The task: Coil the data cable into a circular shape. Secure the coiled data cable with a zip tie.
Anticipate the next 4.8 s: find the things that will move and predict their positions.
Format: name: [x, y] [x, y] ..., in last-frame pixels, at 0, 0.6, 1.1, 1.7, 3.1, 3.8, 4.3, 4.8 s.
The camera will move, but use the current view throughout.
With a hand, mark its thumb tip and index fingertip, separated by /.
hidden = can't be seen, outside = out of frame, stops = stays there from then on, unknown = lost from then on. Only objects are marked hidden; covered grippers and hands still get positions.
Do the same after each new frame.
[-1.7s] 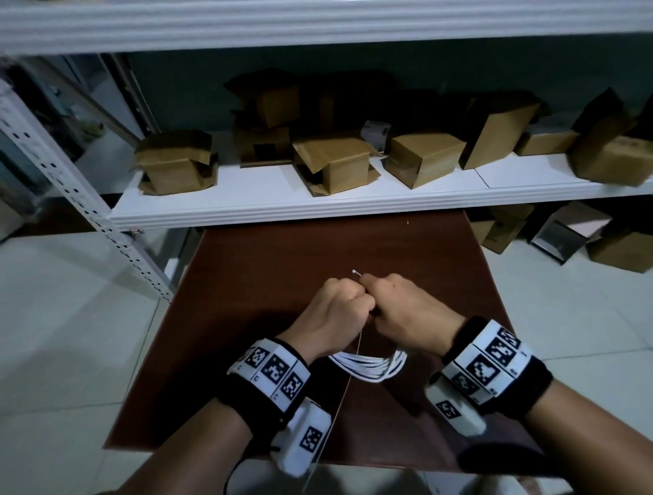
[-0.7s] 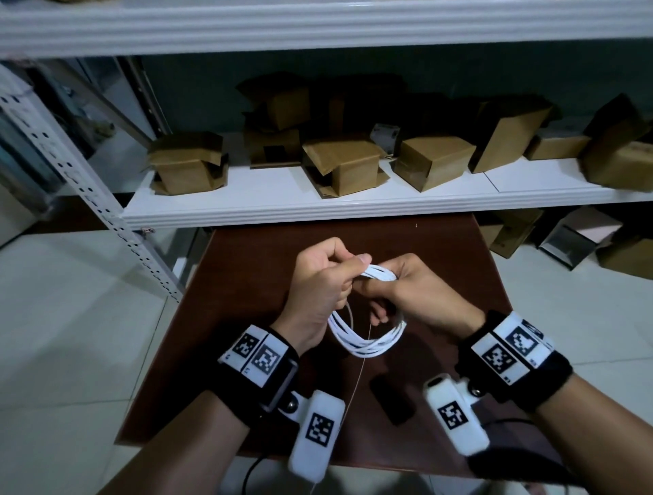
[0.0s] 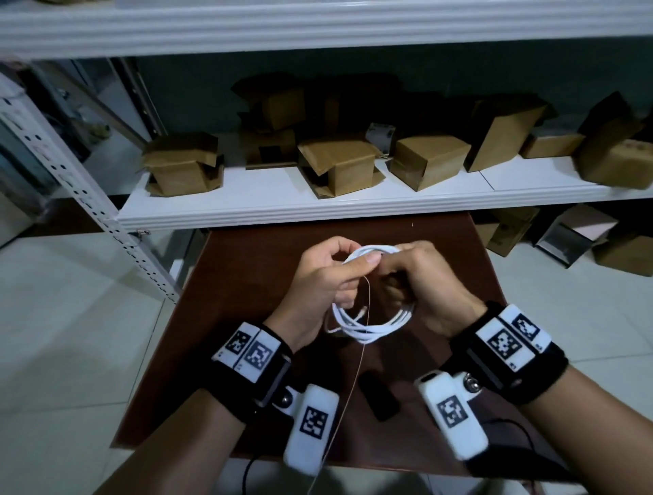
white data cable: [371, 296] [367, 271] [368, 291] [368, 310] [342, 278] [289, 259] [305, 267] [286, 251]
white zip tie: [354, 383] [354, 383] [354, 383] [354, 383] [354, 383] [354, 383] [372, 347] [396, 272]
left hand: [373, 254]/[362, 262] [337, 226]/[354, 254] [358, 246]/[349, 269] [385, 266]/[368, 286] [319, 237]/[305, 262] [268, 220]/[253, 244] [286, 228]/[270, 254] [258, 212]/[253, 242]
right hand: [374, 276]/[392, 270] [386, 253]/[420, 254] [359, 276]/[361, 279] [367, 301]/[381, 298] [371, 237]/[361, 246] [354, 338]/[379, 330] [363, 330]/[378, 315] [384, 250]/[378, 244]

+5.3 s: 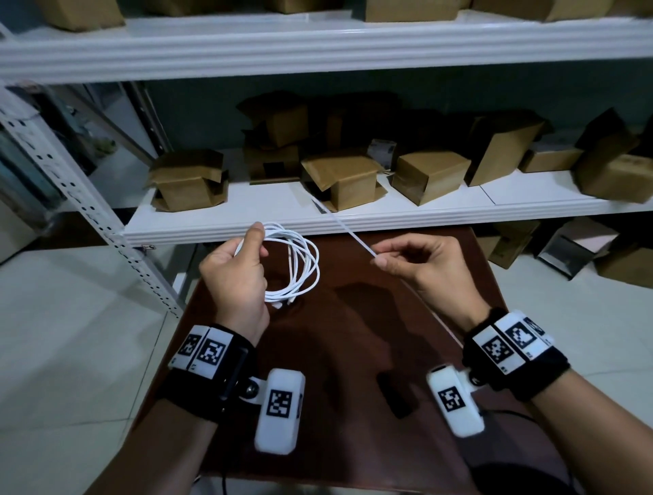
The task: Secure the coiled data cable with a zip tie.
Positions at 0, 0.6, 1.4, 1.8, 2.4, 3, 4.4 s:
white data cable: [287, 263] [298, 264] [269, 253] [277, 250] [306, 251] [336, 282] [293, 272]
white zip tie: [404, 283] [382, 282] [372, 268] [372, 292] [364, 297] [368, 298] [352, 267]
left hand: [259, 225]/[263, 257] [269, 226]/[273, 260] [234, 215]/[240, 245] [246, 209]/[257, 244] [291, 225]/[296, 253] [328, 243]/[336, 273] [271, 238]/[269, 242]
right hand: [377, 262]/[378, 250] [365, 278]/[373, 285] [373, 272]/[381, 277] [361, 283]/[362, 298] [356, 287]/[345, 297] [356, 272]/[341, 280] [378, 267]/[384, 264]

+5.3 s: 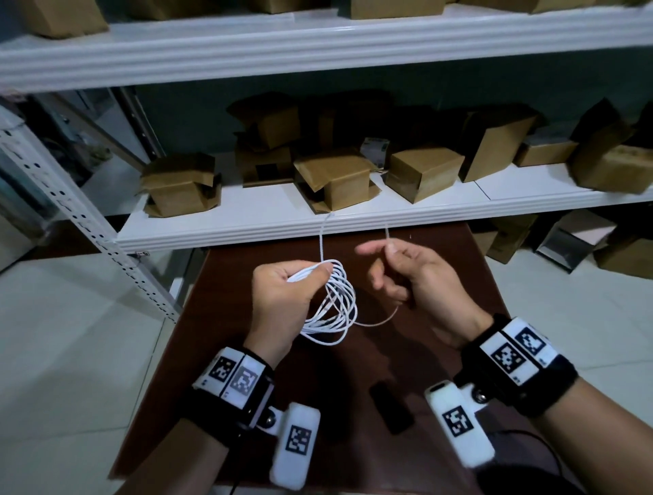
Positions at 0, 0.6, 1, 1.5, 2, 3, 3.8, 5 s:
white data cable: [328, 302] [329, 302] [326, 300] [330, 309] [352, 330] [347, 324] [348, 325] [347, 312]
white zip tie: [363, 325] [354, 339] [349, 340] [362, 367] [388, 372] [393, 381] [394, 384] [375, 386]
left hand: [329, 266]/[330, 271] [333, 268]/[335, 270] [331, 265]/[332, 269] [337, 269]/[339, 275] [366, 292]/[367, 298] [349, 271]/[356, 259] [346, 267]/[357, 266] [340, 272]/[343, 263]
right hand: [388, 246]/[364, 251] [372, 272]/[351, 259] [373, 264]/[353, 262] [360, 274]/[349, 271] [367, 259]/[360, 255] [357, 274]/[350, 267] [358, 274]/[351, 270] [360, 274]/[352, 281]

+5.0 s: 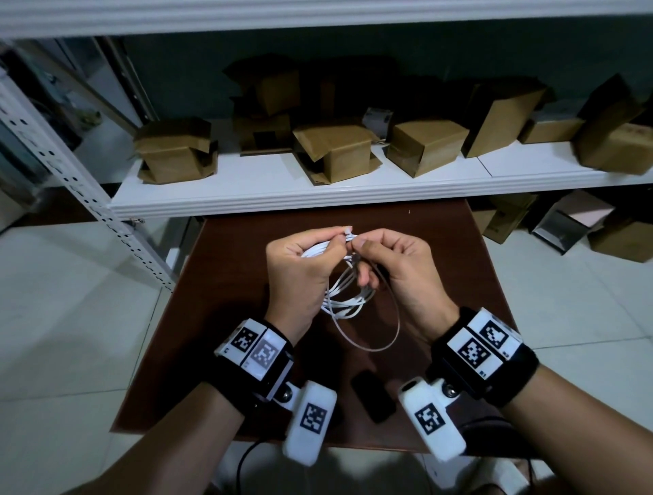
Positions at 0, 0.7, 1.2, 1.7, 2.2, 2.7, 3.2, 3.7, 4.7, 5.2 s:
white zip tie: [369, 349] [372, 352] [374, 356] [374, 355] [372, 349] [368, 347] [376, 349] [359, 345] [375, 351] [340, 359]
left hand: [339, 240]/[342, 230] [341, 237]/[342, 228] [341, 238]/[342, 230] [344, 239]/[346, 231] [345, 239]/[348, 230] [339, 235]/[342, 227] [351, 241]/[362, 250] [334, 232]/[338, 227] [347, 241]/[357, 244] [355, 246]/[358, 242]
right hand: [359, 241]/[351, 248] [360, 241]/[353, 252] [360, 243]/[354, 251] [362, 239]/[355, 250] [359, 233]/[356, 249] [357, 237]/[355, 244] [364, 232]/[376, 226] [358, 244]/[353, 253] [360, 235]/[360, 249] [367, 218]/[355, 236]

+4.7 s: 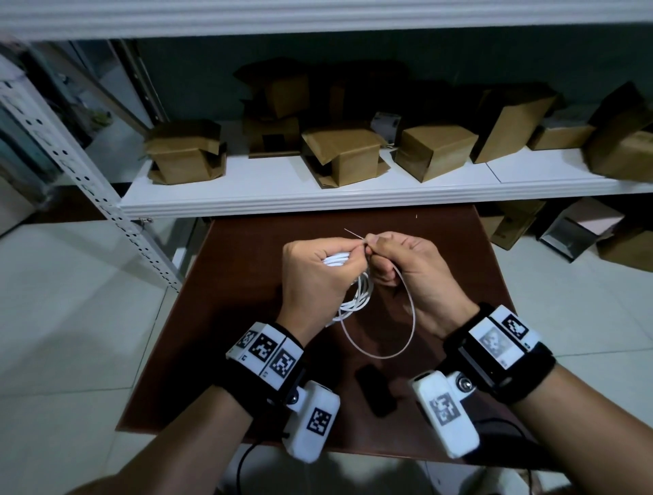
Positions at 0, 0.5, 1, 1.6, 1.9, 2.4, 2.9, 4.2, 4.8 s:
white data cable: [350, 286] [358, 293] [369, 304] [362, 299] stops
white zip tie: [383, 356] [347, 364] [357, 381] [356, 370] [373, 301] [380, 266] [380, 267] [384, 258] [379, 257]
left hand: [356, 246]/[367, 249] [364, 250]/[368, 247] [375, 263]/[381, 259] [368, 258]/[372, 253] [374, 265]/[380, 262] [370, 266]/[375, 264] [372, 268]/[376, 265] [373, 263]/[381, 258] [368, 260]/[375, 255]
right hand: [369, 239]/[370, 254] [377, 223]/[364, 240] [398, 208]/[391, 230] [374, 232]/[377, 251] [397, 216]/[410, 230] [432, 200]/[445, 219] [421, 202]/[418, 218] [417, 204]/[410, 222] [382, 225]/[380, 248]

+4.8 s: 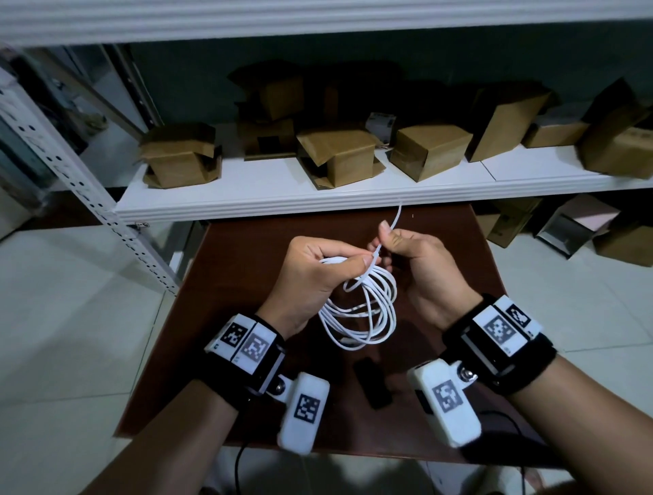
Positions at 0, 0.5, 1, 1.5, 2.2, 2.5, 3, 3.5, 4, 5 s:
white data cable: [358, 303] [364, 308] [360, 310] [359, 309] [365, 311] [373, 310] [365, 285] [355, 275] [350, 264] [348, 277]
white zip tie: [374, 257] [381, 251] [387, 246] [386, 235] [410, 224] [429, 210] [346, 215] [340, 224] [354, 219] [334, 226]
left hand: [363, 261]/[370, 256] [367, 250]/[372, 263] [374, 268]/[371, 271] [368, 265]/[367, 269] [380, 269]/[374, 277] [387, 269]/[381, 277] [352, 232]/[361, 244] [336, 230]/[343, 240] [315, 222]/[327, 256] [327, 241]/[327, 265]
right hand: [377, 226]/[375, 248] [387, 220]/[384, 241] [389, 219]/[387, 234] [396, 206]/[389, 222] [393, 237]/[392, 250] [405, 225]/[400, 230] [360, 228]/[342, 255] [358, 234]/[387, 257] [365, 226]/[392, 254] [357, 257]/[350, 257]

